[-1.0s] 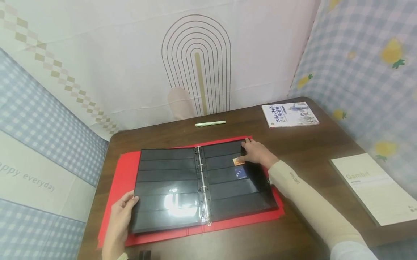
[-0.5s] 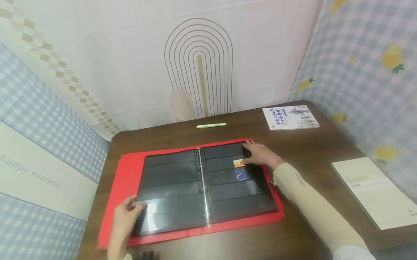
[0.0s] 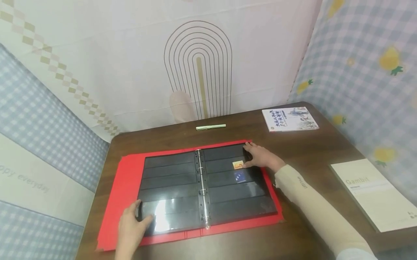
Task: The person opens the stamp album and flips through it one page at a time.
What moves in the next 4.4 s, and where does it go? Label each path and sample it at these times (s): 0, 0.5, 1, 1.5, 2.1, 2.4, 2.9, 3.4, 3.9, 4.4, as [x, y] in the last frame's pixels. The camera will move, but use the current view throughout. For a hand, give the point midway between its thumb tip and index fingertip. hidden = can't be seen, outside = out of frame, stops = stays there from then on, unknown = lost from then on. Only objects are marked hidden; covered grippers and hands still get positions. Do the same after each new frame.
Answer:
left hand: [148, 208] [158, 213] [161, 214] [161, 215] [161, 214] [162, 214] [162, 214] [161, 212] [157, 208] [155, 201]
right hand: [245, 156] [244, 156] [244, 158] [243, 160] [243, 158] [243, 154] [248, 144] [252, 145] [253, 148] [247, 139]

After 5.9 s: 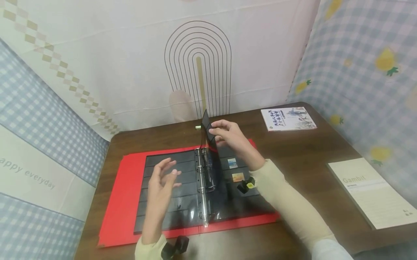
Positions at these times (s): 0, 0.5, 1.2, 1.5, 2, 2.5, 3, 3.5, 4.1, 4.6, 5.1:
black album page with yellow and dark blue stamps: [213, 169] [206, 172] [199, 175] [196, 175] [189, 171] [185, 172] [184, 171] [186, 168] [179, 166] [173, 176] [167, 181]
left hand: [176, 165] [193, 157] [197, 154] [192, 155] [182, 169] [176, 170] [177, 167] [179, 164] [171, 160] [157, 168] [147, 174]
right hand: [212, 129] [202, 129] [184, 136] [181, 137] [206, 137] [224, 146] [237, 161] unknown

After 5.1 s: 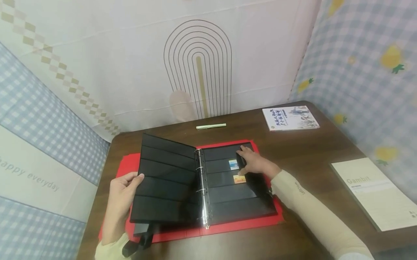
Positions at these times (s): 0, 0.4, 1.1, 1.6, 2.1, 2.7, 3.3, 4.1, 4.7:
left hand: [147, 176] [147, 178] [142, 186] [143, 195] [142, 196] [144, 198] [162, 200] [176, 207] unknown

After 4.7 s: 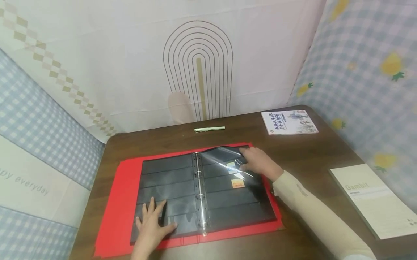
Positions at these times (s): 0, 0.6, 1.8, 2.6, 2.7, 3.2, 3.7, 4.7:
black album page with light blue and orange stamps: [235, 188] [236, 185] [234, 178] [228, 177] [225, 176] [213, 177] [203, 179] [193, 178]
right hand: [241, 161] [239, 153] [240, 133] [225, 140] [223, 140] [213, 144] [202, 152] [209, 153]

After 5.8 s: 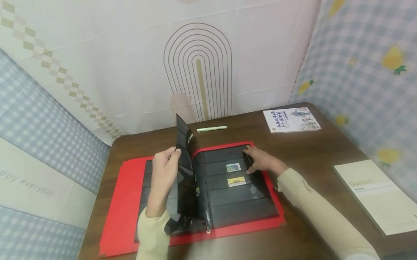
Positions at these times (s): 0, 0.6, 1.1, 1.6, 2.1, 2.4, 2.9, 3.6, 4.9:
black album page with light blue and orange stamps: [188, 175] [176, 176] [173, 178] [168, 187] [164, 192] [163, 195] [165, 198] [160, 209] [160, 209]
left hand: [177, 157] [163, 162] [156, 164] [148, 170] [144, 181] [140, 193] [144, 196] [152, 199] [174, 206]

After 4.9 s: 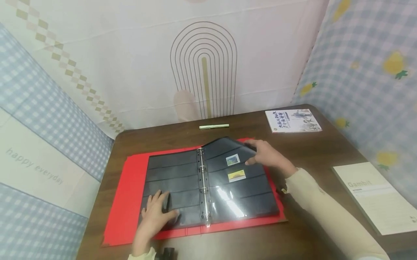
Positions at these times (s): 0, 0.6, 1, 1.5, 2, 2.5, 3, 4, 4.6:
black album page with blue-green and yellow stamps: [238, 181] [236, 175] [232, 172] [222, 171] [210, 174] [199, 176] [191, 170] [184, 167] [178, 171]
left hand: [175, 201] [172, 195] [175, 184] [183, 165] [197, 151] [195, 147] [187, 152] [178, 150] [166, 155]
right hand: [245, 152] [244, 137] [241, 133] [229, 139] [213, 147] [194, 155] [205, 152] [237, 161] unknown

